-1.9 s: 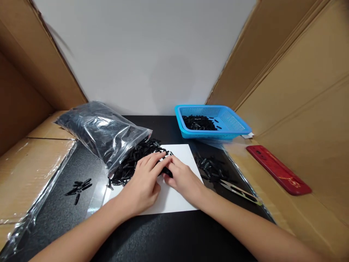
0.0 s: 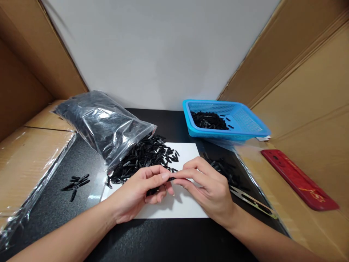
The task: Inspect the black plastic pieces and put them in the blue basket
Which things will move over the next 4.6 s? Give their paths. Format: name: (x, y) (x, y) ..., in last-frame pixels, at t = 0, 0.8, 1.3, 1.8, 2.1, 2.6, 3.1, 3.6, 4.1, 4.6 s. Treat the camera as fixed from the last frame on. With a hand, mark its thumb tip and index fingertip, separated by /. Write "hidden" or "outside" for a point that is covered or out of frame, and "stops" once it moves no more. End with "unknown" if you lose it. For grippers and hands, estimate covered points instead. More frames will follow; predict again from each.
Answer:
handful of black plastic pieces: (153, 191) (155, 196) (157, 193) (155, 190) (154, 189) (151, 179) (150, 181) (149, 180) (151, 183) (153, 187)
black plastic piece: (171, 178) (165, 182) (172, 178) (173, 180) (173, 177) (173, 178) (173, 179) (174, 177) (172, 177) (187, 165)
left hand: (172, 172)/(176, 180) (167, 189)/(174, 166) (174, 171)/(168, 186) (170, 167)/(163, 184) (169, 167)/(165, 183) (174, 172)/(166, 183) (175, 176)/(167, 182) (173, 173)/(165, 181) (174, 175)/(166, 182) (161, 158)/(173, 170)
right hand: (175, 177)/(170, 177) (170, 179)/(166, 183) (174, 173)/(176, 180) (175, 177)/(177, 178) (177, 176)/(178, 177) (177, 178)/(180, 173) (175, 178)/(174, 171) (178, 174)/(177, 173) (176, 174)/(172, 171) (182, 164)/(187, 166)

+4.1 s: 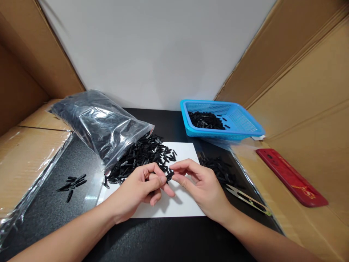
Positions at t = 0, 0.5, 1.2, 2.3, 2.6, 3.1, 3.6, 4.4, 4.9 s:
handful of black plastic pieces: (148, 183) (150, 187) (157, 192) (144, 175) (143, 175) (142, 176) (141, 176) (144, 177) (145, 177)
black plastic piece: (170, 176) (184, 165) hidden hidden hidden hidden hidden hidden hidden
left hand: (171, 174)/(163, 182) (158, 157)/(170, 169) (162, 161)/(175, 168) (166, 168)/(165, 175) (167, 170)/(163, 175) (167, 172)/(161, 174) (168, 173)/(161, 174) (168, 174)/(166, 176) (168, 172)/(167, 174)
right hand: (173, 173)/(170, 171) (179, 163)/(184, 165) (166, 185)/(156, 186) (174, 175)/(171, 178) (176, 181)/(169, 182) (172, 178)/(172, 180) (172, 177)/(174, 182) (210, 168)/(214, 171) (176, 174)/(169, 175)

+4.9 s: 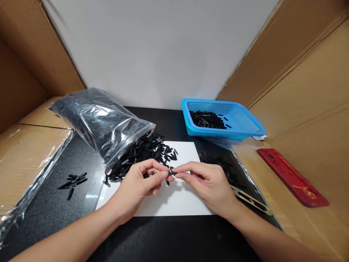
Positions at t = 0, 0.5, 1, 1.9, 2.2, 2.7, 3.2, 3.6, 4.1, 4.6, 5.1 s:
handful of black plastic pieces: (146, 175) (152, 177) (155, 180) (150, 176) (152, 176) (151, 177) (151, 179) hidden hidden hidden hidden
left hand: (170, 171)/(169, 173) (168, 174)/(171, 167) (167, 185)/(171, 158) (172, 173)/(173, 173) (172, 175)/(176, 166) (174, 173)/(170, 176) (173, 178)/(172, 178) (167, 175)/(171, 166) (171, 172)/(178, 169) (167, 169)/(171, 160) (167, 167)/(166, 172)
right hand: (178, 173)/(170, 174) (180, 170)/(176, 175) (185, 160)/(188, 175) (178, 172)/(176, 175) (178, 171)/(178, 176) (192, 158)/(196, 171) (175, 177)/(167, 174) (178, 169)/(177, 174) (188, 158)/(196, 175) (176, 175)/(169, 173) (179, 172)/(174, 175)

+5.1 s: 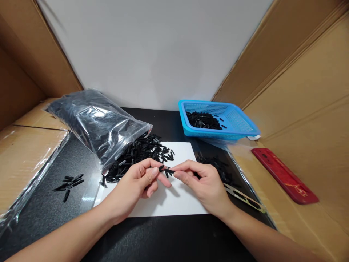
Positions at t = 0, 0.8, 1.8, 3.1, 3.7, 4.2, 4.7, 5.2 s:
small bunch of black plastic pieces: (197, 175) (193, 178) (191, 180) (193, 175) (194, 175) (195, 176) (195, 174) (196, 172)
black plastic piece: hidden hidden hidden (163, 168) (162, 168) (166, 169) (167, 171) (167, 174)
left hand: (163, 167)/(162, 172) (168, 169)/(161, 182) (146, 147)/(165, 158) (167, 173)/(160, 170) (164, 167)/(160, 170) (164, 169)/(164, 167) (166, 171)/(162, 170) (166, 171)/(165, 172)
right hand: (174, 172)/(170, 175) (170, 176)/(166, 175) (179, 163)/(180, 177) (169, 175)/(165, 170) (170, 174)/(170, 176) (171, 174)/(169, 177) (213, 169)/(215, 171) (173, 174)/(168, 176)

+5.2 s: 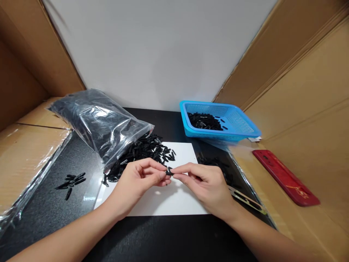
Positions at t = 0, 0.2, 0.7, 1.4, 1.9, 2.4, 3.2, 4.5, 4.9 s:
small bunch of black plastic pieces: (198, 172) (198, 171) (199, 171) (189, 174) (197, 179) (198, 179) (196, 173) (197, 176) (199, 175)
left hand: (168, 170)/(167, 171) (158, 170)/(166, 171) (157, 178)/(164, 181) (165, 173)/(168, 173) (168, 174)/(169, 175) (167, 176)/(169, 177) (161, 176)/(168, 177) (166, 172)/(169, 179) (168, 176)/(171, 175)
right hand: (175, 174)/(169, 175) (176, 168)/(176, 175) (187, 153)/(193, 166) (173, 175)/(171, 176) (174, 176)/(170, 170) (174, 175)/(171, 175) (187, 159)/(189, 170) (173, 174)/(169, 172) (174, 172)/(173, 175)

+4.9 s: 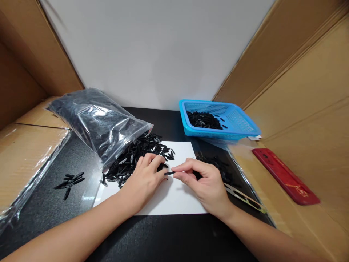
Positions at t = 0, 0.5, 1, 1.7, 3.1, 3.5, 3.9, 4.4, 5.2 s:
black plastic piece: hidden (165, 168) (167, 170) (170, 173) hidden hidden hidden hidden hidden
left hand: (167, 175)/(170, 175) (165, 169)/(167, 166) (166, 171)/(164, 167) (158, 174)/(158, 175) (170, 178)/(168, 187) (172, 184)/(171, 184) (169, 182)/(170, 182) (152, 172)/(161, 177) (162, 168)/(161, 169)
right hand: (172, 171)/(171, 174) (178, 165)/(182, 171) (173, 171)/(168, 170) (172, 167)/(176, 174) (172, 178)/(166, 179) (174, 174)/(170, 175) (173, 178)/(167, 181) (171, 173)/(169, 176) (177, 167)/(181, 176)

